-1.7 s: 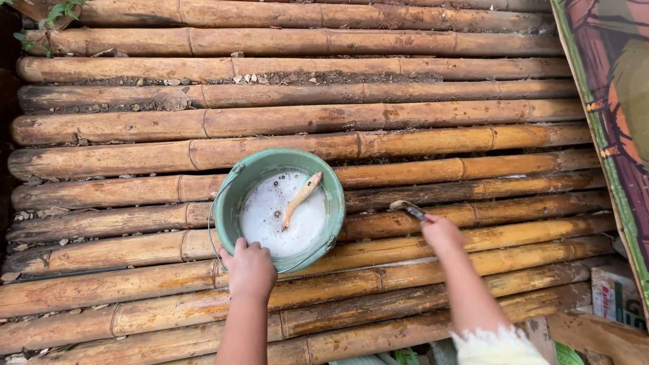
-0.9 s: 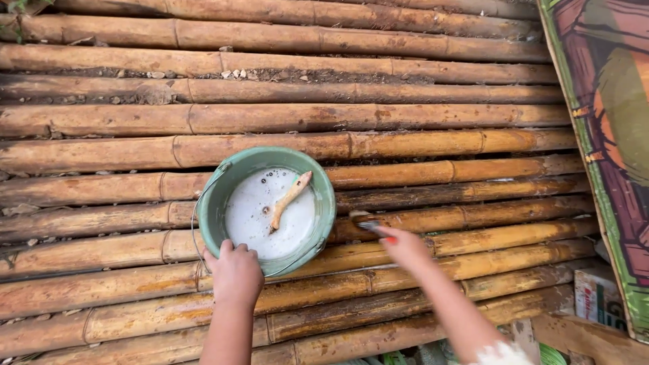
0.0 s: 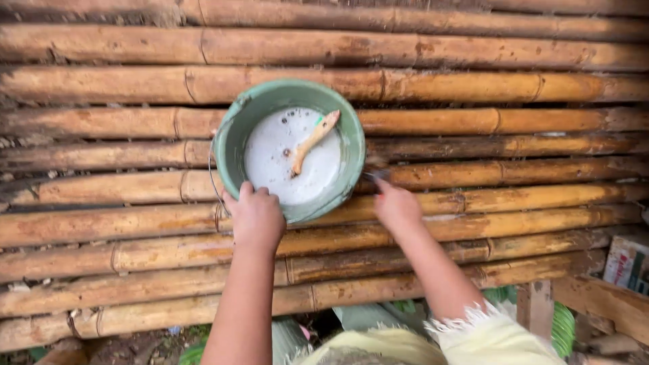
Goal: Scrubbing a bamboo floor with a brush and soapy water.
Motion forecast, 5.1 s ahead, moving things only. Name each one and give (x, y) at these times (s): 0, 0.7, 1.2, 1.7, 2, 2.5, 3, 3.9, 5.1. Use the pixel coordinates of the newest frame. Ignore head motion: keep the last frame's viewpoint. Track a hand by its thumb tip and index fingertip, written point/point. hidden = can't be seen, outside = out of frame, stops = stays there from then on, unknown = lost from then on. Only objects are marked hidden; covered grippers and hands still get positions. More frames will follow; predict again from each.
paintbrush with orange-tipped handle: (376, 178) (385, 181) (388, 181) (398, 174) (402, 171) (515, 150) (317, 148) (409, 161) (402, 170)
right hand: (378, 198)/(376, 182) (389, 198)/(385, 182) (395, 201)/(389, 182) (406, 198)/(400, 179) (399, 189)/(395, 174) (514, 178)/(521, 159) (320, 147)/(324, 137) (422, 157)/(417, 153) (412, 183)/(414, 170)

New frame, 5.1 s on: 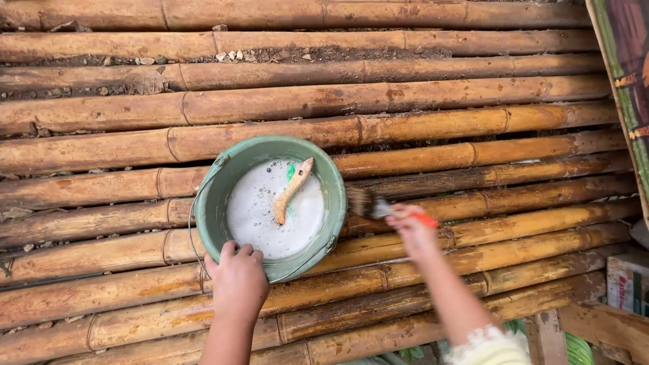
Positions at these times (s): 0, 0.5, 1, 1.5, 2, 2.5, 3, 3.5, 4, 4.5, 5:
paintbrush with orange-tipped handle: (386, 210) (384, 199) (437, 185) (458, 194) (383, 221) (426, 226) (476, 221) (372, 251) (367, 228) (368, 232) (379, 228)
left hand: (248, 272)/(256, 265) (248, 271)/(256, 265) (248, 271)/(256, 265) (250, 275)/(258, 269) (251, 280)/(258, 273) (266, 292)/(258, 268) (258, 284)/(257, 266) (263, 289)/(258, 266) (265, 285)/(261, 264) (263, 287)/(260, 265) (260, 285)/(258, 267)
right hand: (398, 222)/(398, 209) (385, 210)/(385, 218) (435, 192)/(427, 188) (466, 199)/(466, 193) (385, 229)/(392, 232) (420, 241)/(420, 242) (487, 234)/(489, 219) (365, 263)/(369, 263) (369, 234)/(370, 236) (367, 235)/(371, 242) (382, 229)/(386, 234)

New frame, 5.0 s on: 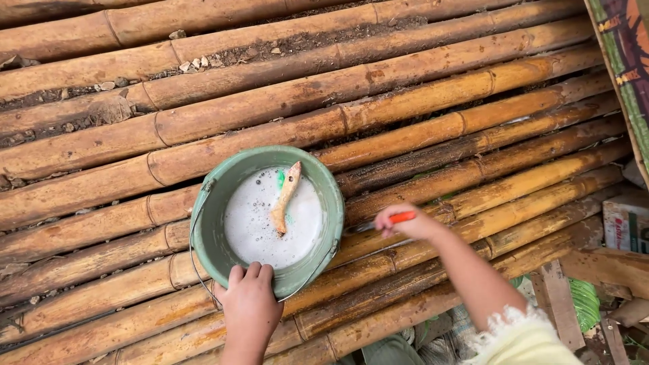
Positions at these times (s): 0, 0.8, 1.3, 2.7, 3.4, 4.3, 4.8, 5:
green plastic bucket: (268, 223) (269, 224) (222, 230) (182, 251) (189, 251) (191, 250) (194, 248) (186, 250)
paintbrush with orange-tipped handle: (380, 223) (439, 187) (255, 228) (309, 222) (345, 209) (310, 236) (309, 238) (354, 208)
left hand: (273, 300)/(267, 284) (225, 252)/(219, 253) (189, 283)/(165, 263) (134, 302)/(129, 300) (145, 292)/(129, 305) (147, 292)/(137, 301) (147, 289)/(139, 296) (141, 293)/(132, 302)
right hand: (384, 223)/(388, 229) (446, 189)/(437, 195) (273, 235)/(260, 243) (317, 232)/(314, 219) (354, 222)/(355, 207) (319, 250)/(314, 253) (318, 250)/(314, 253) (359, 213)/(360, 217)

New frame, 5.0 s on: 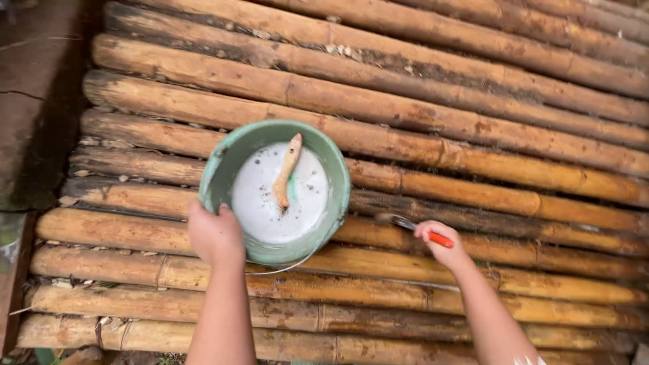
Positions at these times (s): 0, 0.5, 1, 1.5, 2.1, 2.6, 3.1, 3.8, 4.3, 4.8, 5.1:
green plastic bucket: (275, 193) (286, 188) (312, 186) (324, 178) (302, 176) (299, 177) stops
paintbrush with orange-tipped handle: (418, 229) (428, 225) (330, 188) (447, 178) (384, 216) (451, 225) (486, 233) (499, 234) (396, 219) (392, 218) (445, 215)
left hand: (226, 210)/(215, 213) (234, 205)/(229, 208) (260, 196)/(258, 184) (276, 193)/(268, 194) (258, 187)/(245, 196) (255, 189)/(240, 200) (255, 188)/(240, 195) stops
right hand: (420, 235)/(420, 239) (440, 233)/(436, 233) (346, 205)/(338, 205) (466, 195)/(482, 188) (376, 225)/(377, 226) (443, 232)/(441, 226) (495, 242)/(501, 240) (502, 243)/(508, 240) (399, 232)/(404, 219) (385, 236)/(384, 234) (449, 227)/(459, 215)

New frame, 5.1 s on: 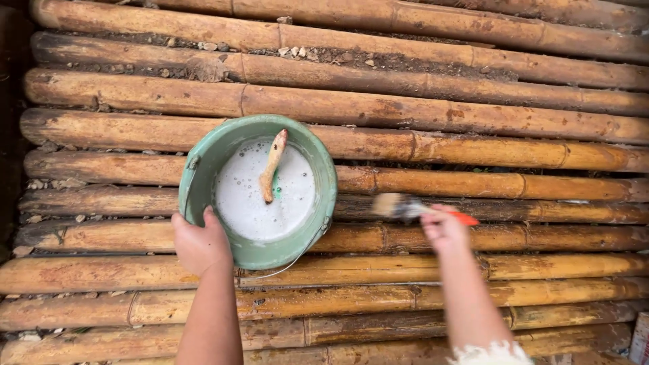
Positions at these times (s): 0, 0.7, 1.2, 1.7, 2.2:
paintbrush with orange-tipped handle: (422, 210) (432, 184) (382, 189) (426, 176) (304, 207)
right hand: (426, 222)/(436, 208) (438, 192)/(443, 179) (384, 204)/(396, 198) (431, 199)/(459, 199) (313, 215)/(315, 207)

